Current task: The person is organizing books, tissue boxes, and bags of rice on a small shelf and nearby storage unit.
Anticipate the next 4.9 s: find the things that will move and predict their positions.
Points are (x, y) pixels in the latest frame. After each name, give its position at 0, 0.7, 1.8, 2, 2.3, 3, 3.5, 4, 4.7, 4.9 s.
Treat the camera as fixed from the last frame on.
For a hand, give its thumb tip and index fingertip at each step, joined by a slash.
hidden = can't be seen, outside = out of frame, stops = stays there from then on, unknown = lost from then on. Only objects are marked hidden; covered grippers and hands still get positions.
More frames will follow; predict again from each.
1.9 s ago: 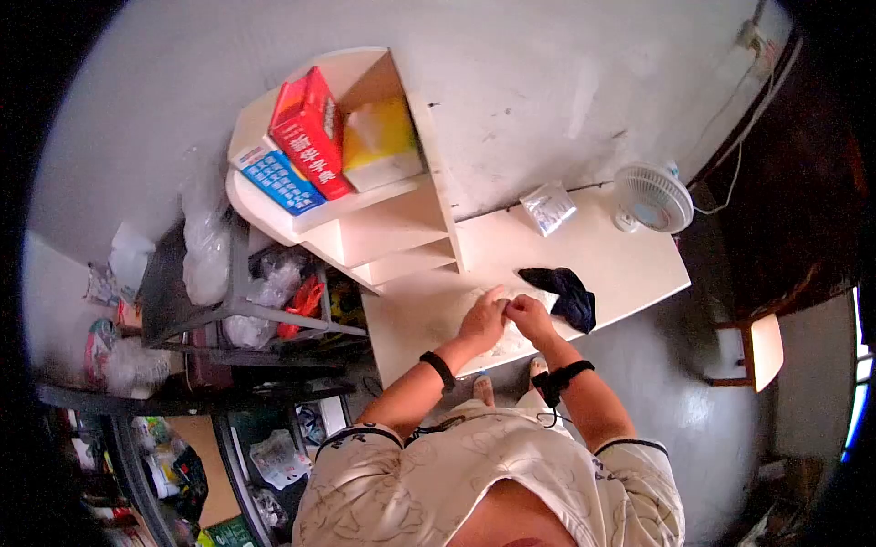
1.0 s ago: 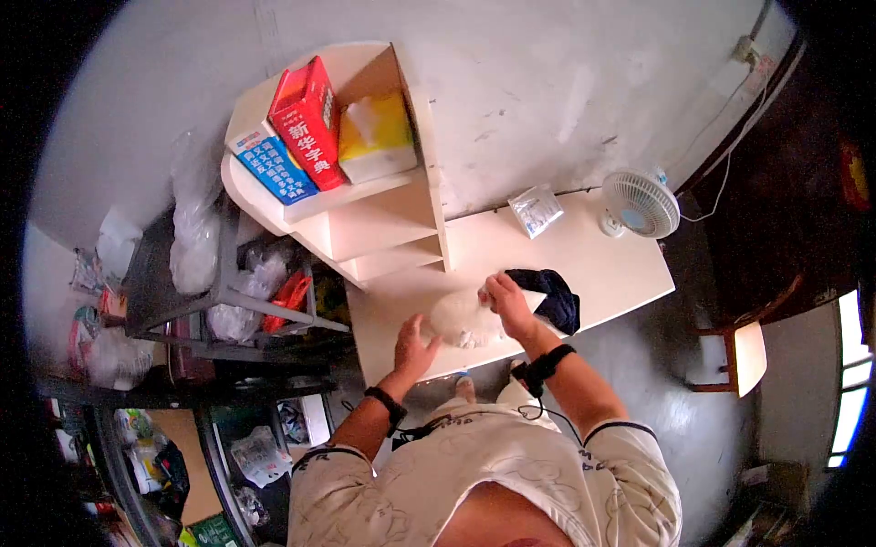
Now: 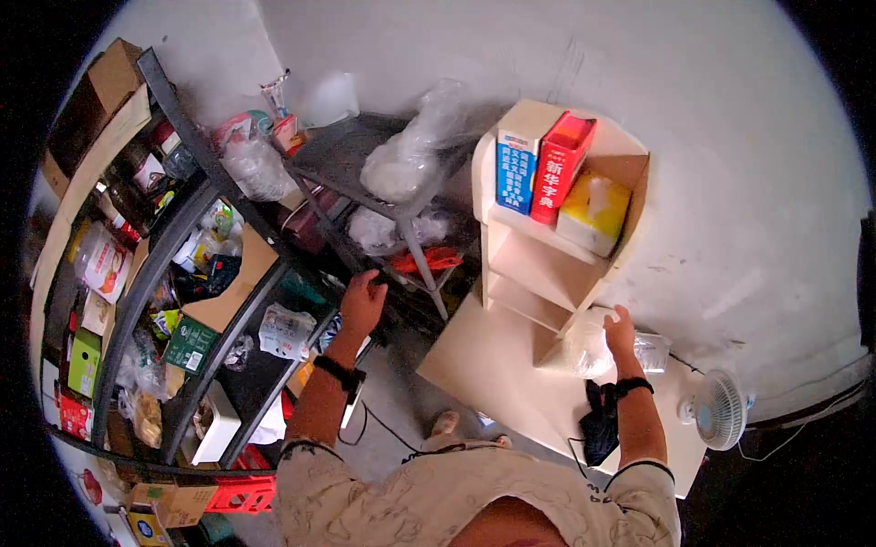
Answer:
red plastic bag: (426, 260) (398, 243) (473, 324) (491, 327) (505, 330) (592, 470) outside outside hidden hidden
left hand: (386, 285)/(377, 269) (382, 227)/(386, 224) (445, 322)/(461, 308) (474, 360)/(489, 332) (490, 351)/(505, 327) (546, 488)/(590, 465) outside outside unknown
right hand: (608, 315)/(615, 308) (599, 369)/(608, 362) (483, 344)/(489, 321) (501, 345)/(511, 324) (534, 347)/(526, 332) (590, 504)/(607, 485) outside outside unknown

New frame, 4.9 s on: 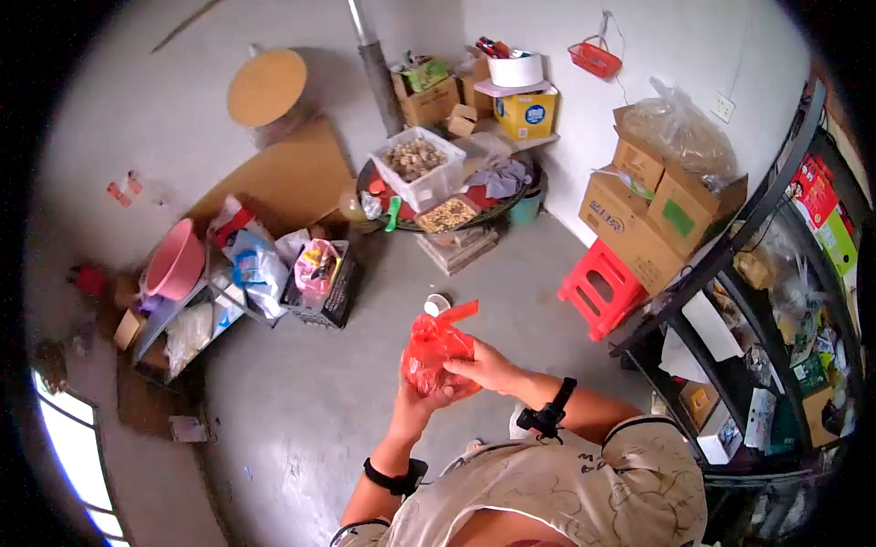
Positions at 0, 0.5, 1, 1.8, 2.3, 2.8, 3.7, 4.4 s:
red plastic bag: (438, 356) (462, 223) (387, 180) hidden hidden hidden (383, 217) (470, 421)
green cardboard box with dividers: (424, 74) (424, 74) (424, 74) (416, 64) (414, 70) (417, 70) (405, 104) (433, 340)
left hand: (450, 386)/(427, 350) (466, 226)/(460, 223) (392, 176)/(385, 181) unknown
right hand: (446, 360)/(437, 338) (493, 204)/(488, 204) (495, 91)/(493, 95) (429, 61)/(431, 69) (413, 59)/(416, 69) (421, 63)/(420, 71) (438, 89)/(440, 100) (422, 282)/(433, 289)

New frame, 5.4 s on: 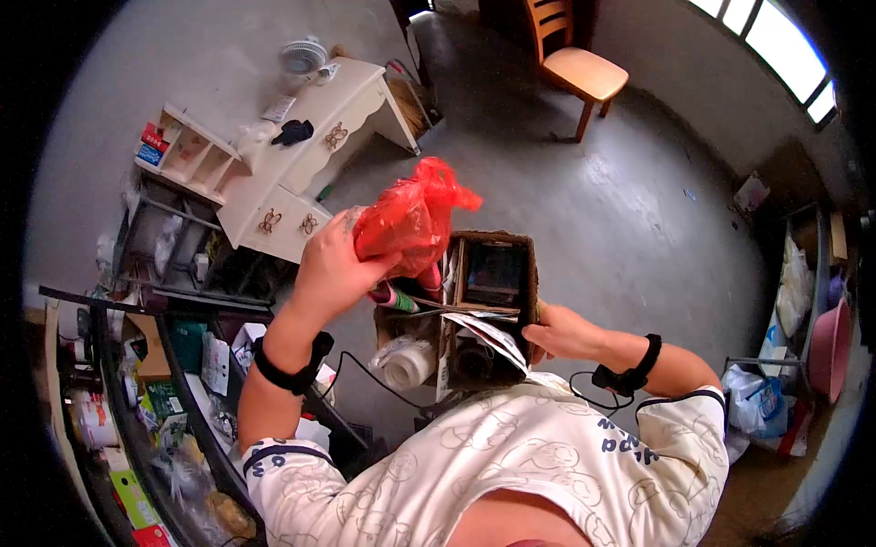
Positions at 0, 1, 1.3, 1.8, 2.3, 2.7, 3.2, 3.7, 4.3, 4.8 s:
red plastic bag: (409, 222) (359, 98) (366, 109) (358, 68) stops
green cardboard box with dividers: (456, 312) (401, 192) (416, 190) (422, 181) (412, 187) (413, 185) (415, 175) (412, 179) (413, 183) (407, 189)
blue seed packets: (493, 272) (493, 272) (493, 272) (493, 272) (466, 219) (445, 181) (423, 141) (413, 141) (418, 132) (404, 127)
left hand: (398, 249)/(387, 213) (326, 117)/(342, 113) (339, 126)/(351, 122) (384, 105)/(396, 90) (438, 181)/(440, 181) (440, 174)/(433, 172) (409, 134)/(409, 130) (399, 120)/(399, 107) (407, 108)/(390, 123) (388, 81)/(403, 106)
right hand: (530, 329)/(524, 312) (469, 195)/(460, 190) (486, 193)/(475, 188) (481, 190)/(473, 187) (466, 193)/(465, 202) (467, 192)/(465, 202) (470, 184)/(468, 191) (467, 185)/(466, 191) stops

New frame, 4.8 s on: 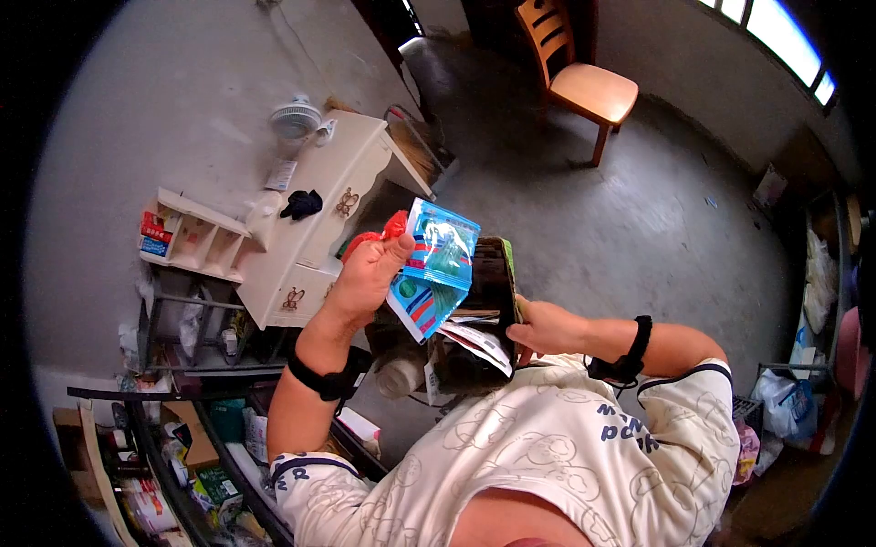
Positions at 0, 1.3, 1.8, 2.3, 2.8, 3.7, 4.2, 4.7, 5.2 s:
green cardboard box with dividers: (446, 325) (445, 334) (448, 336) (449, 337) (449, 340) (452, 346) (451, 338) stops
blue seed packets: (434, 267) (449, 296) (450, 309) (436, 320) (427, 326) (490, 308) hidden hidden hidden
left hand: (406, 230)/(430, 251) (436, 274)/(439, 300) (431, 314)/(431, 318) (412, 326)/(412, 315) (403, 330)/(405, 316) (467, 301)/(468, 296) (488, 316)/(469, 316) (488, 317)/(469, 319) (484, 315)/(468, 309)
right hand: (512, 327)/(511, 314) (512, 333)/(508, 309) (512, 335)/(509, 314) (512, 338)/(509, 317) (512, 342)/(509, 319) stops

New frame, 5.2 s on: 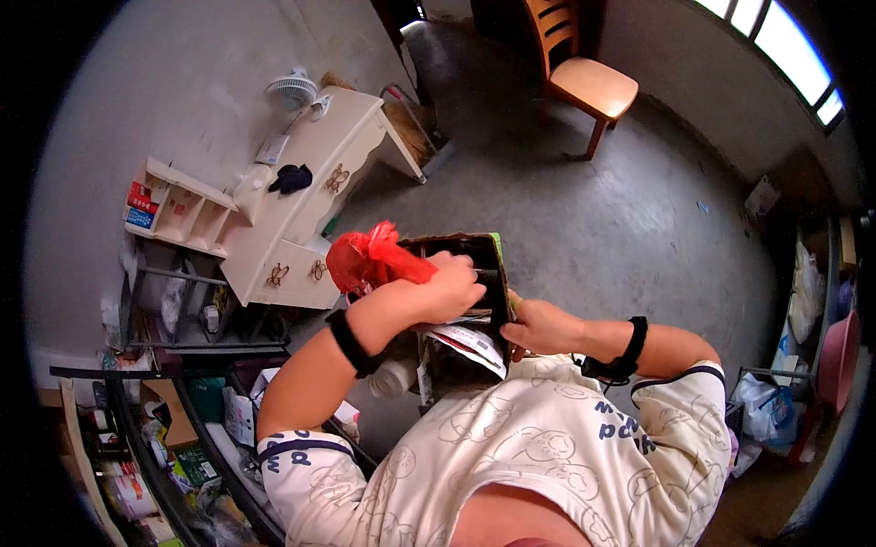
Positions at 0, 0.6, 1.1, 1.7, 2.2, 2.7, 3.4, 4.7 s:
bunch of small colorful sachets: hidden (461, 256) (461, 262) (460, 267) (460, 268) (458, 265) (328, 275) (473, 273)
left hand: (478, 293)/(461, 287) (442, 255)/(440, 246) (444, 262)/(455, 227) (447, 256)/(452, 237) (447, 252)/(443, 247) (442, 246)/(444, 243) (327, 236)/(358, 241) (447, 271)/(452, 259)

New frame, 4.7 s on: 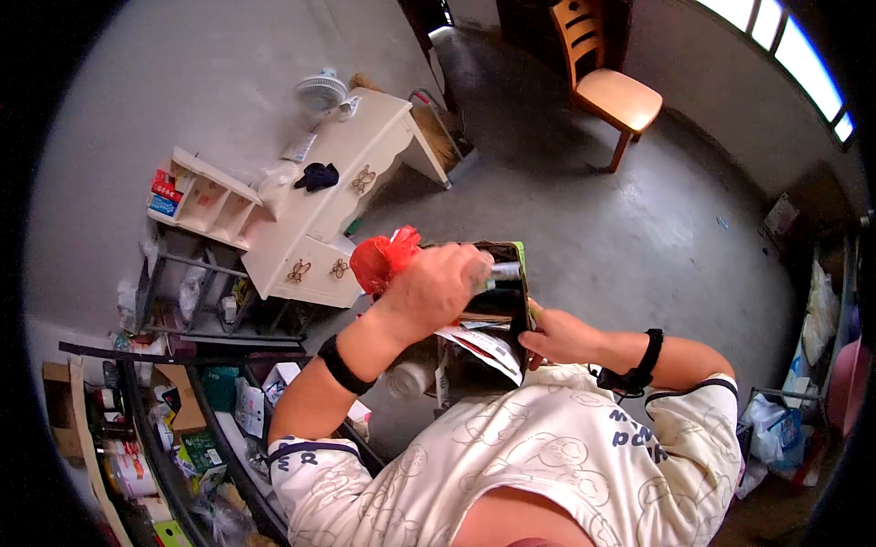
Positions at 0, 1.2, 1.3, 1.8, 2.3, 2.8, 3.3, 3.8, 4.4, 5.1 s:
green cardboard box with dividers: (461, 324) (463, 319) (461, 319) (435, 311) (395, 297) (393, 170) (376, 97) (364, 95) (350, 104) (350, 104)
black cloth: (318, 176) (318, 176) (318, 176) (318, 176) (318, 176) (318, 176) (318, 176) (318, 176) (318, 176) (293, 232)
left hand: (475, 270)/(481, 258) (512, 320)/(486, 317) (509, 320)/(486, 312) (470, 333)/(453, 316) (350, 328)/(355, 293) (285, 275)/(288, 260) (268, 229)/(271, 226) (255, 215)/(259, 213) (258, 212)/(261, 212) (236, 262)/(243, 265)
right hand: (525, 334)/(526, 316) (526, 335)/(528, 305) (523, 334)/(525, 305) (496, 328)/(502, 299) (447, 307)/(448, 297) (432, 182)/(428, 194) (395, 102)/(394, 109) (392, 88)/(403, 103) (332, 170)/(334, 155) (298, 225)/(285, 234)

